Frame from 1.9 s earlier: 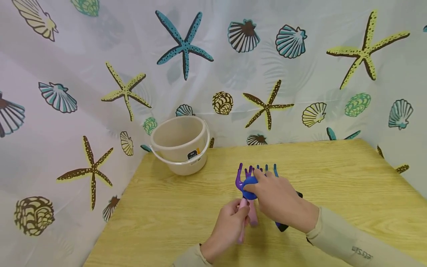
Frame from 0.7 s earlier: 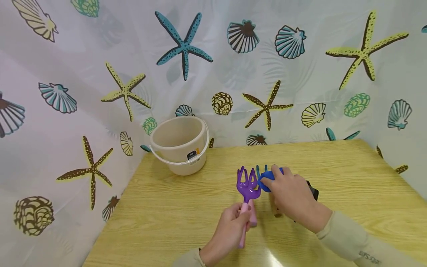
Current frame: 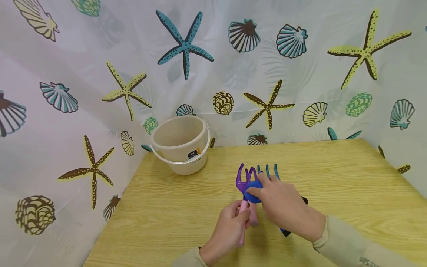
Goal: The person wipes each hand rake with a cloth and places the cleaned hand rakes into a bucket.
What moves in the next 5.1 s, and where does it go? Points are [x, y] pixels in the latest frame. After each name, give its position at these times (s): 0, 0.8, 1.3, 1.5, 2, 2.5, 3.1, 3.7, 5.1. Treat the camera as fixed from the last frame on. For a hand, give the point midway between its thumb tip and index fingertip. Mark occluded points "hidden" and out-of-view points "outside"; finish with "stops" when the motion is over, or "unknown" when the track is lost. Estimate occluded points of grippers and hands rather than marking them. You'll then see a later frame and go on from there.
blue and black cloth: [254, 191] [254, 190] [257, 177] [254, 187] [250, 187] [248, 190] [259, 191] [261, 192] [267, 177]
right hand: [255, 194] [254, 192] [258, 183] [254, 190] [249, 189] [248, 193] [260, 194] [262, 194] [266, 183]

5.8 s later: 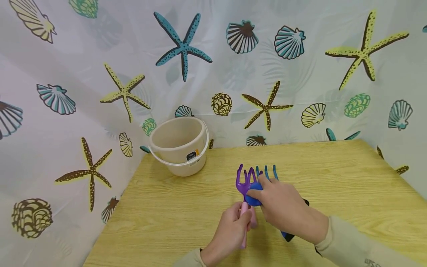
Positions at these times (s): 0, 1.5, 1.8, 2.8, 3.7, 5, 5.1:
purple hand rake with pink handle: [245, 202] [250, 205] [253, 208] [249, 206] [249, 205] [248, 202] [247, 201]
blue and black cloth: [254, 194] [250, 189] [252, 177] [261, 194] [262, 193] [270, 178] [269, 176]
left hand: [251, 205] [256, 211] [258, 213] [254, 208] [255, 207] [253, 204] [252, 203]
right hand: [254, 195] [250, 191] [250, 183] [261, 196] [264, 195] [268, 182] [266, 183]

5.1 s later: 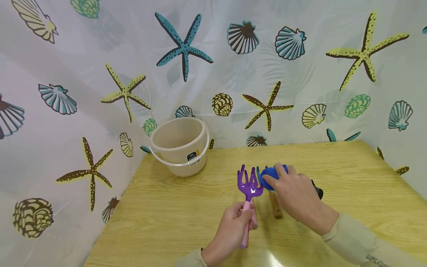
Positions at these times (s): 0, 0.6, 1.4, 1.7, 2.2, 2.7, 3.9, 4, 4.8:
purple hand rake with pink handle: [248, 201] [247, 202] [252, 205] [252, 207] [252, 206] [258, 211] [252, 206] stops
blue and black cloth: [270, 177] [258, 188] [264, 173] [264, 179] [262, 196] [257, 187] [257, 198] [261, 196] [267, 193]
left hand: [253, 203] [254, 204] [257, 213] [257, 213] [256, 211] [262, 214] [258, 209] stops
right hand: [267, 183] [258, 189] [264, 179] [264, 185] [262, 199] [258, 189] [261, 200] [262, 199] [267, 196]

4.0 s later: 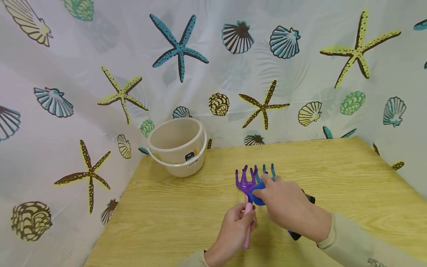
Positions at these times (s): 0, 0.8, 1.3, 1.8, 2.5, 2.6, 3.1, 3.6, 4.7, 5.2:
blue and black cloth: [258, 194] [264, 191] [262, 194] [269, 173] [260, 169] [258, 172] [255, 187] [254, 188] [260, 189] [257, 193]
right hand: [259, 197] [264, 194] [262, 194] [266, 179] [260, 174] [259, 178] [258, 189] [255, 193] [262, 192] [259, 197]

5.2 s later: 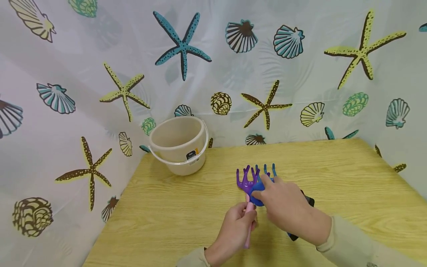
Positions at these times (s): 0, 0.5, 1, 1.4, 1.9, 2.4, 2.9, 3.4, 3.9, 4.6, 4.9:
purple hand rake with pink handle: [251, 202] [249, 200] [247, 201] [245, 195] [246, 196] [244, 197] [247, 199] [244, 200] [246, 200] [251, 205] [248, 202]
blue and black cloth: [258, 193] [258, 192] [270, 183] [274, 175] [268, 175] [258, 190] [265, 174] [256, 191] [263, 175] [263, 174] [256, 180]
left hand: [256, 206] [255, 204] [252, 204] [248, 199] [250, 200] [249, 198] [250, 203] [249, 201] [251, 201] [255, 205] [252, 202]
right hand: [261, 197] [259, 195] [267, 185] [271, 175] [264, 177] [255, 191] [262, 177] [254, 191] [260, 176] [261, 174] [253, 181]

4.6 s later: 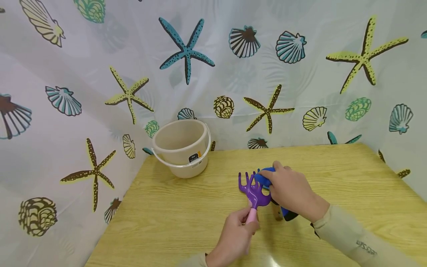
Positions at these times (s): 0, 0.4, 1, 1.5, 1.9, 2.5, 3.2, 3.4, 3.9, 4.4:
purple hand rake with pink handle: [254, 208] [250, 205] [256, 211] [253, 208] [254, 207] [251, 205] [249, 204] [250, 205] [243, 199] [246, 202]
blue and black cloth: [265, 177] [258, 183] [257, 174] [251, 191] [261, 181] [258, 186] [264, 191] [268, 184] [261, 189] [265, 181]
left hand: [258, 209] [254, 205] [258, 212] [257, 209] [255, 206] [256, 207] [255, 206] [256, 209] [249, 203] [252, 205]
right hand: [264, 177] [256, 184] [255, 175] [252, 192] [259, 185] [258, 188] [261, 193] [264, 187] [258, 190] [260, 182]

